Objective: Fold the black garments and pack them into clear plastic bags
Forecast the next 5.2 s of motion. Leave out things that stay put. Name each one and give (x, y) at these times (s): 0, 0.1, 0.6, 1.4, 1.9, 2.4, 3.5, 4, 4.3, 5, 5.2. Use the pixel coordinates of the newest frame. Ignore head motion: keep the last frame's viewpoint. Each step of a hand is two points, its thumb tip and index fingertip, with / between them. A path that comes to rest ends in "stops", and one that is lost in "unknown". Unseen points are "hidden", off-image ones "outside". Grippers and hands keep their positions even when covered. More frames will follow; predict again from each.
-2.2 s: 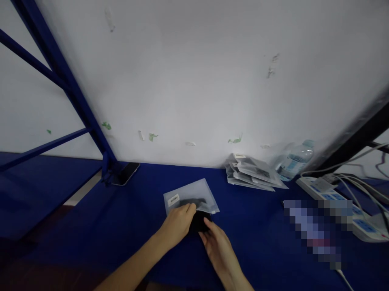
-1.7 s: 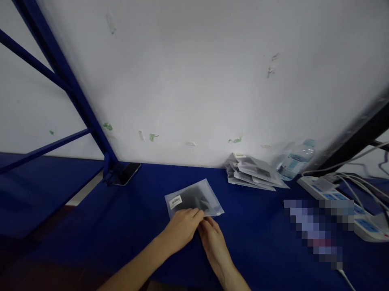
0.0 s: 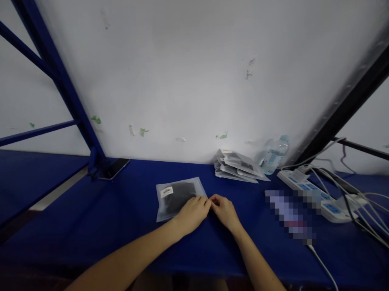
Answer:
clear zip bag with barcode label: (181, 198) (181, 198) (183, 196) (192, 179) (226, 152) hidden (211, 164) stops
black garment: (180, 197) (181, 197) (183, 195) (191, 179) (226, 151) hidden (210, 165) stops
left hand: (207, 209)/(210, 207) (204, 208)/(208, 208) (162, 216)/(163, 215) (178, 192)/(175, 196) (181, 192)/(179, 192) (180, 192)/(180, 191) (180, 192)/(180, 192) (163, 193)/(160, 197) (161, 194)/(158, 199) stops
right hand: (209, 200)/(207, 204) (209, 199)/(208, 204) (207, 198)/(209, 204) (201, 177)/(201, 180) (233, 157)/(235, 163) unknown

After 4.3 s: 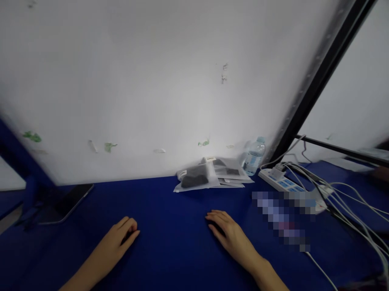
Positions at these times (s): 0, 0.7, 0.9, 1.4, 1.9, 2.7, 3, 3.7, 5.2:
right hand: (211, 225)/(203, 217) (212, 225)/(205, 218) (211, 225)/(205, 219) (211, 225)/(206, 219) (212, 225)/(206, 219) (215, 221)/(206, 218) (221, 217)/(208, 222) (219, 219)/(207, 217) (218, 217)/(207, 221)

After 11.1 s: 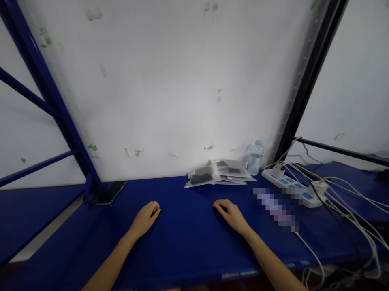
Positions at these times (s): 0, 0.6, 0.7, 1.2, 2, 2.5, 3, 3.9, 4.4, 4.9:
clear zip bag with barcode label: (202, 176) (202, 176) (202, 176) (202, 176) (194, 186) (189, 193) (185, 197) (180, 196) (156, 193) (139, 191)
black garment: (201, 178) (201, 178) (201, 178) (201, 178) (194, 188) (191, 195) (187, 199) (182, 204) (178, 218) (184, 231)
left hand: (160, 209)/(159, 213) (160, 208)/(158, 213) (160, 208)/(158, 213) (160, 206)/(160, 213) (169, 198)/(173, 208) (181, 205)/(180, 216) (174, 209)/(169, 224) (171, 211)/(164, 226) unknown
right hand: (215, 204)/(212, 206) (215, 207)/(211, 206) (215, 208)/(210, 206) (214, 208)/(209, 204) (194, 191)/(193, 196) (180, 206)/(180, 218) (195, 203)/(198, 210) (188, 214)/(181, 200) (190, 223)/(174, 211) (199, 245)/(184, 225)

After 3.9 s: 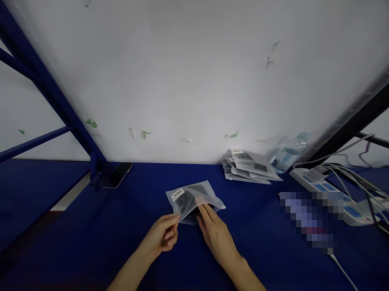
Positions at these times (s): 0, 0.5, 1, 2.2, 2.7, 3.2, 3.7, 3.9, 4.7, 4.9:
clear zip bag with barcode label: (194, 200) (166, 188) (145, 180) stops
black garment: (194, 204) (189, 220) (195, 234) (208, 214) (200, 214) (205, 235) (200, 229) (200, 227) stops
right hand: (201, 217)/(193, 200) (203, 228)/(185, 213) (213, 257)/(196, 232) (255, 203)/(253, 201) (237, 203)/(234, 201) (261, 255)/(250, 248) (224, 200)/(215, 188) (230, 196)/(225, 185) (262, 172)/(260, 170) (259, 173)/(255, 170)

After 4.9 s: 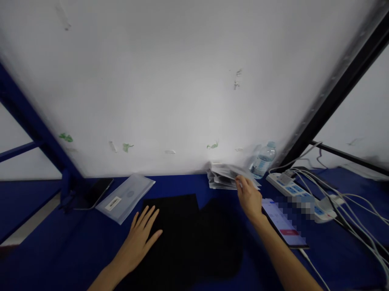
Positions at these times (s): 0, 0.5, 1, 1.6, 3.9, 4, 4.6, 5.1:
clear zip bag with barcode label: (234, 174) (185, 212) (168, 223) (178, 226) hidden (127, 201) stops
black garment: (235, 175) (186, 212) (183, 218) (180, 225) (173, 248) (173, 245) (185, 243) (184, 240)
left hand: (160, 230)/(161, 208) (161, 221)/(169, 216) (206, 220)/(209, 219) (145, 249)/(153, 246) unknown
right hand: (238, 181)/(235, 178) (203, 214)/(202, 200) (209, 219)/(204, 214) (210, 223)/(205, 218) (165, 287)/(162, 253) outside/(162, 248) (220, 221)/(219, 215) (218, 213)/(216, 211)

